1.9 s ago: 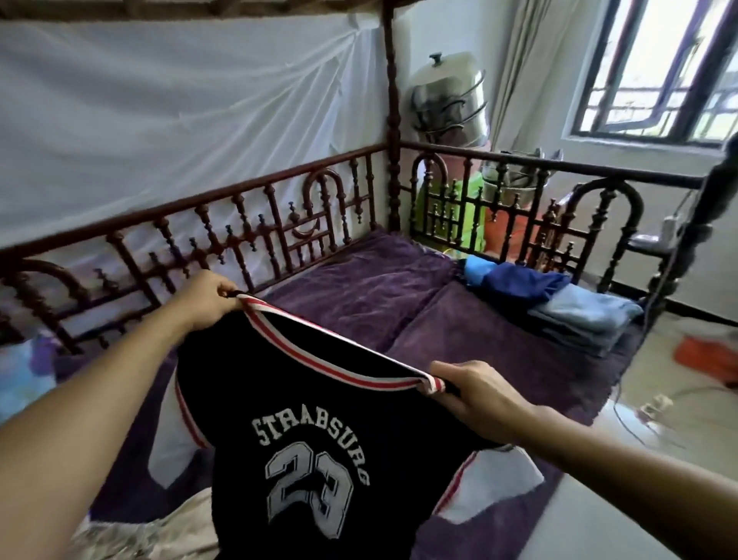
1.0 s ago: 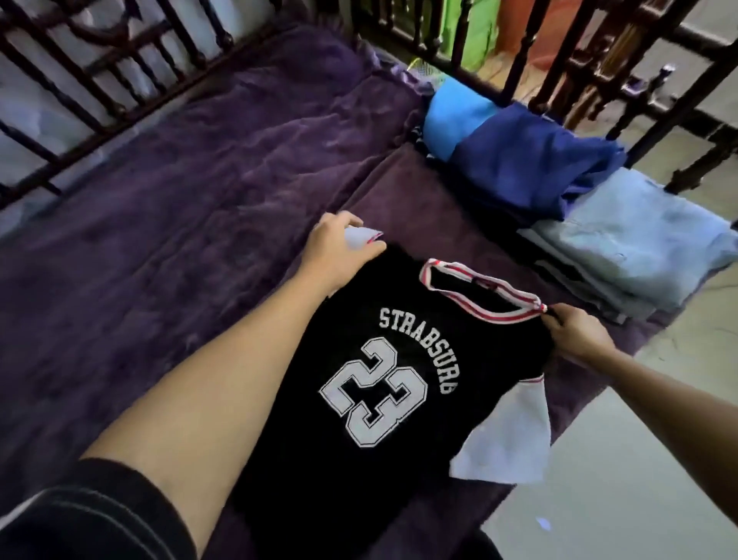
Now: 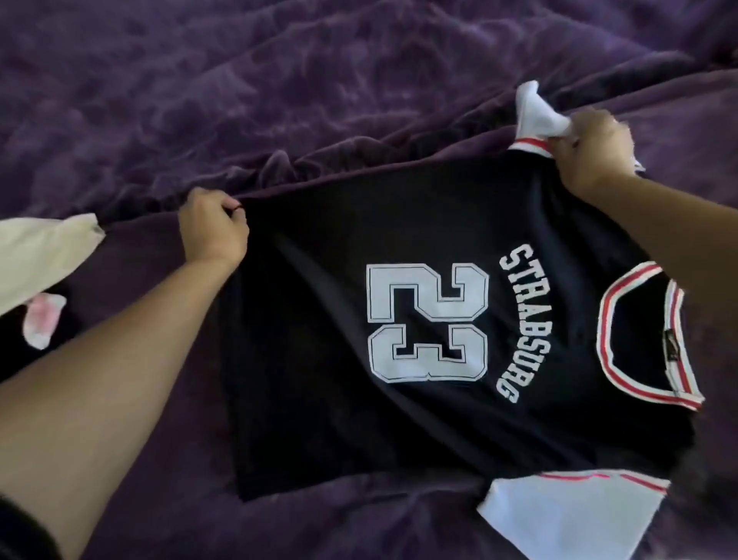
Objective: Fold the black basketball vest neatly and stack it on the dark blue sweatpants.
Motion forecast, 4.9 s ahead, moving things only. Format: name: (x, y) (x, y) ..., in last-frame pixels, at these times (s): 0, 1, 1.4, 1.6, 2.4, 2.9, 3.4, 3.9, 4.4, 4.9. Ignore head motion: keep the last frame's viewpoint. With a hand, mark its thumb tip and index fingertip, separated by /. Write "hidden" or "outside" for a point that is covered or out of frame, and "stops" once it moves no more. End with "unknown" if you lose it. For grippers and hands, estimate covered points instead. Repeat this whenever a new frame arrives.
black number 23 basketball vest: (444, 329) (447, 356) (461, 456) (478, 444) (443, 288) (448, 289) (448, 302) (427, 306) (373, 312) (361, 301)
left hand: (238, 207)/(232, 201) (272, 495)/(284, 489) outside (191, 513)/(206, 506) (362, 335)/(348, 293) (356, 334)/(347, 290) (408, 302)/(412, 271) (492, 288)/(503, 253) (328, 326)/(319, 305) (368, 352)/(358, 321)
right hand: (564, 139)/(572, 134) (672, 531)/(658, 502) outside outside (534, 183)/(534, 145) (545, 141)/(552, 130) (635, 239)/(645, 206) (623, 252)/(629, 236) (412, 262)/(407, 232) (455, 253)/(478, 214)

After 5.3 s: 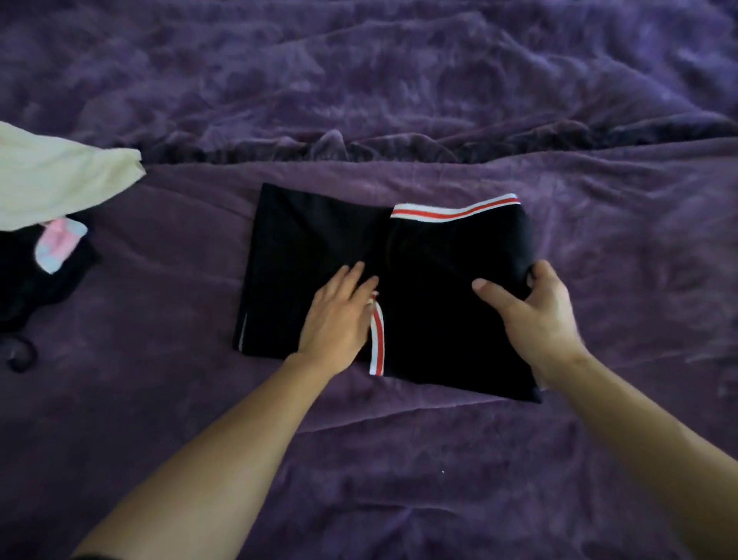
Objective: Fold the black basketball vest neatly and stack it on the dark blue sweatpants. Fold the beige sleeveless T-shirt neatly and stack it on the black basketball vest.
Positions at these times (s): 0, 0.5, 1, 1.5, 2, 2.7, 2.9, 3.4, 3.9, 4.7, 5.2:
black number 23 basketball vest: (392, 294) (246, 291) (271, 280) (292, 274) outside hidden outside outside outside hidden hidden
left hand: (370, 304)/(371, 274) (196, 345)/(195, 320) (266, 364)/(280, 302) (260, 324)/(286, 285) (451, 406)/(498, 377) outside outside outside outside outside outside
right hand: (476, 278)/(502, 272) (271, 282)/(270, 242) (313, 337)/(314, 270) (363, 327)/(341, 284) (654, 486)/(589, 408) outside outside outside outside outside outside

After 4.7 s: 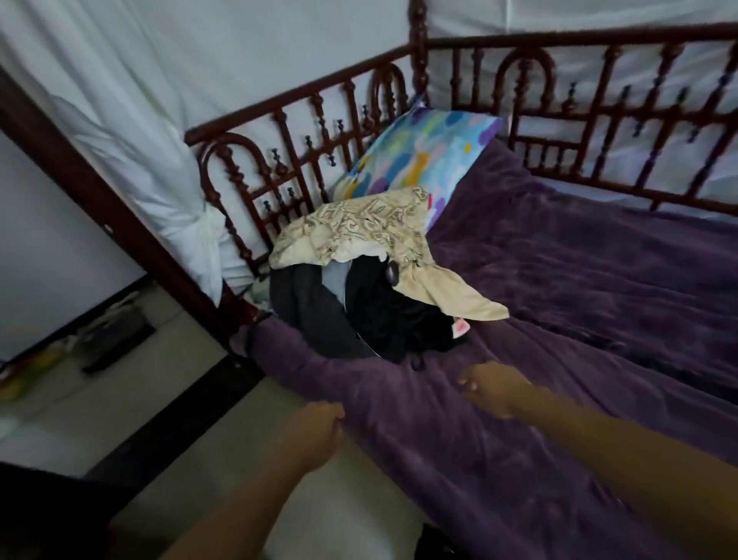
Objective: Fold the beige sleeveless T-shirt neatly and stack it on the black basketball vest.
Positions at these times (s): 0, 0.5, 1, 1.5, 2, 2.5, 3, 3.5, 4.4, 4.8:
beige sleeveless T-shirt: (450, 294) (450, 294) (449, 295) (438, 289) (414, 311) (481, 352) (539, 327) (516, 293) (510, 267) (532, 342)
left hand: (339, 417)/(343, 417) (314, 318)/(319, 321) (329, 254)/(337, 239) (332, 256)/(339, 250) (388, 286)/(382, 278) (443, 310)/(449, 319) (441, 228)/(445, 213) (438, 127)/(433, 116) (439, 238)/(458, 209) (488, 175)/(477, 165)
right hand: (463, 388)/(459, 382) (398, 317)/(400, 315) (382, 281)/(395, 277) (394, 269)/(390, 270) (415, 283)/(412, 270) (533, 262)/(528, 242) (609, 267)/(615, 248) (596, 163)/(601, 195) (480, 87)/(486, 85) (602, 300)/(611, 304)

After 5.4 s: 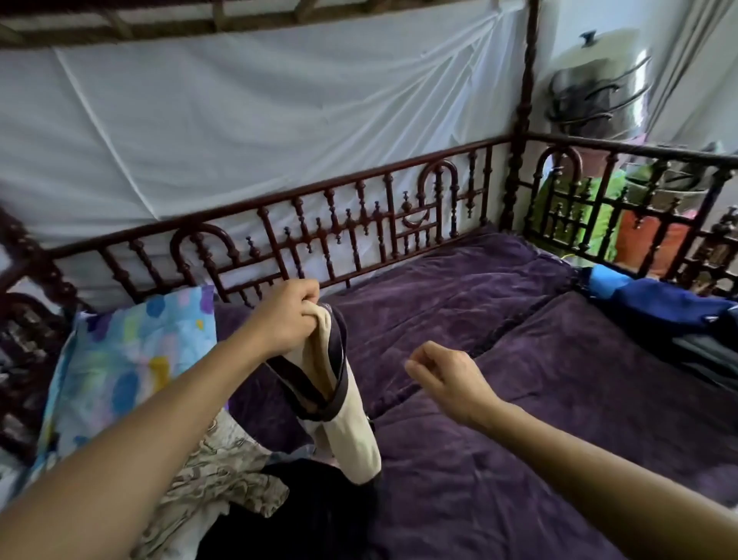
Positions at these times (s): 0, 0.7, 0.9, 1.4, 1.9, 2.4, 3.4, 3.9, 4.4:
beige sleeveless T-shirt: (334, 398) (289, 434) (329, 428) (487, 424) (567, 424) (543, 427) (524, 416) (532, 421) (517, 416)
left hand: (301, 315)/(304, 309) (212, 336)/(218, 333) (247, 321)/(251, 318) (464, 334)/(473, 332) (556, 328)/(553, 320) (460, 439)/(443, 436) (473, 469)/(456, 478) (505, 521)/(485, 504) (495, 519)/(478, 508)
right hand: (402, 364)/(409, 369) (372, 380)/(364, 386) (387, 406)/(390, 376) (629, 430)/(619, 413) (691, 395)/(684, 394) (547, 381)/(550, 386) (562, 406)/(556, 394) (633, 428)/(639, 426) (586, 432)/(599, 438)

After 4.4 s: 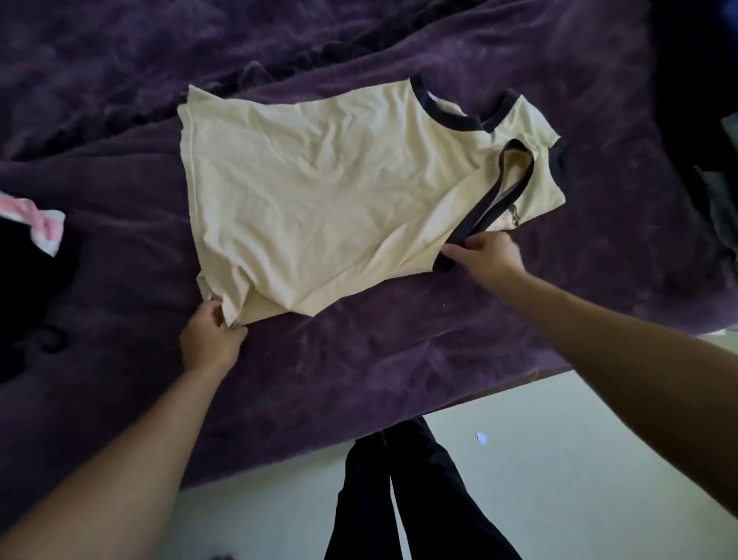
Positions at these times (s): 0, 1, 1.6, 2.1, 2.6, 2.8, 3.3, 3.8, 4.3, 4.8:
beige sleeveless T-shirt: (346, 196) (361, 245) (374, 248) (397, 249) (382, 252) (384, 249) (390, 247) (407, 234) (362, 259) (344, 255)
left hand: (244, 326)/(228, 308) (269, 386)/(263, 389) (380, 363)/(379, 351) (437, 381)/(425, 357) (465, 380)/(469, 361) (501, 372)/(496, 340) (541, 321)/(533, 318) (568, 297)/(574, 295) (392, 370)/(370, 350) (332, 395)/(327, 367)
right hand: (443, 248)/(459, 261) (499, 333)/(513, 347) (484, 231)/(487, 191) (609, 311)/(609, 280) (611, 283)/(625, 254) (573, 288)/(604, 279) (595, 178)/(604, 173) (553, 110)/(560, 107) (391, 176)/(381, 166) (451, 380)/(437, 332)

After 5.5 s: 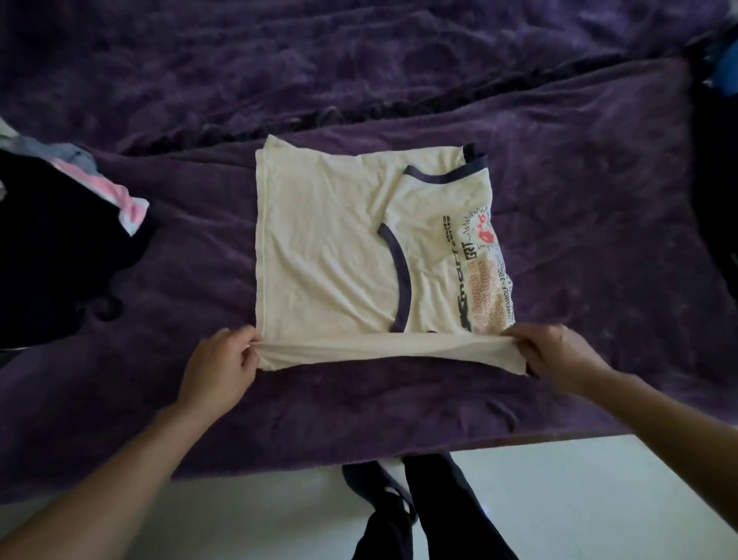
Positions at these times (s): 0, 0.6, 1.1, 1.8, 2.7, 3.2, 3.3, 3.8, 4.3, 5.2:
beige sleeveless T-shirt: (381, 260) (376, 202) (377, 194) (309, 176) (307, 184) (466, 247) (542, 253) outside outside outside
left hand: (248, 353)/(257, 346) (259, 152)/(253, 139) (280, 189)/(274, 170) (217, 210)/(208, 189) (262, 242)/(283, 215) (398, 225)/(426, 225) (475, 215)/(504, 218) outside outside outside
right hand: (521, 346)/(502, 340) (469, 128)/(471, 115) (453, 177)/(461, 175) (311, 145)/(320, 121) (347, 235)/(336, 203) (524, 269)/(485, 242) (614, 271)/(580, 255) outside outside outside

